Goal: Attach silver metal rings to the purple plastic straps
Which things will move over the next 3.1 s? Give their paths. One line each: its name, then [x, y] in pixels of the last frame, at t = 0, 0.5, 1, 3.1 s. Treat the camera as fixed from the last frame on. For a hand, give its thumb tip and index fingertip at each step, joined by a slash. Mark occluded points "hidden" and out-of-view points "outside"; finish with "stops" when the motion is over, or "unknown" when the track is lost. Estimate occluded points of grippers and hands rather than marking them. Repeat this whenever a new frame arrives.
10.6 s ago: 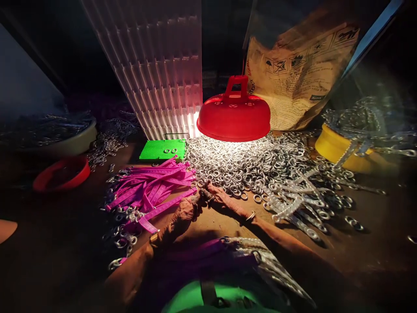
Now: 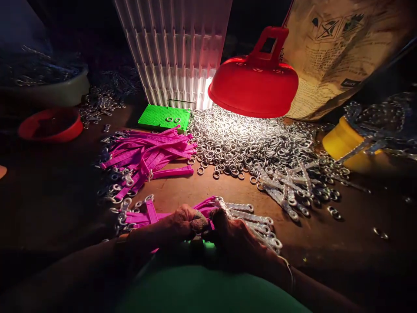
purple plastic strap: [208, 217] [206, 226] [198, 204] [214, 229]
left hand: [214, 222]/[194, 233] [211, 241]/[200, 250] [188, 202]/[177, 207] [205, 241]/[201, 258]
right hand: [213, 239]/[210, 226] [206, 243]/[210, 247] [209, 216]/[210, 205] [209, 236]/[210, 250]

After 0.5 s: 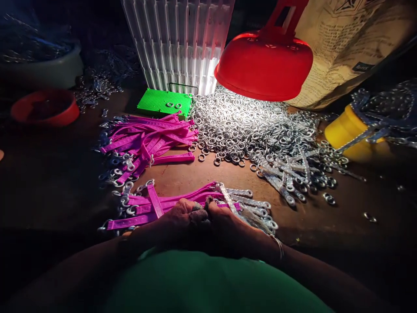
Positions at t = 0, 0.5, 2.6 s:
purple plastic strap: [207, 207] [200, 188] [216, 210]
left hand: [213, 219]/[202, 228] [190, 184]/[180, 189] [207, 219]/[203, 234]
right hand: [207, 223]/[211, 226] [210, 199]/[211, 189] [211, 216]/[211, 229]

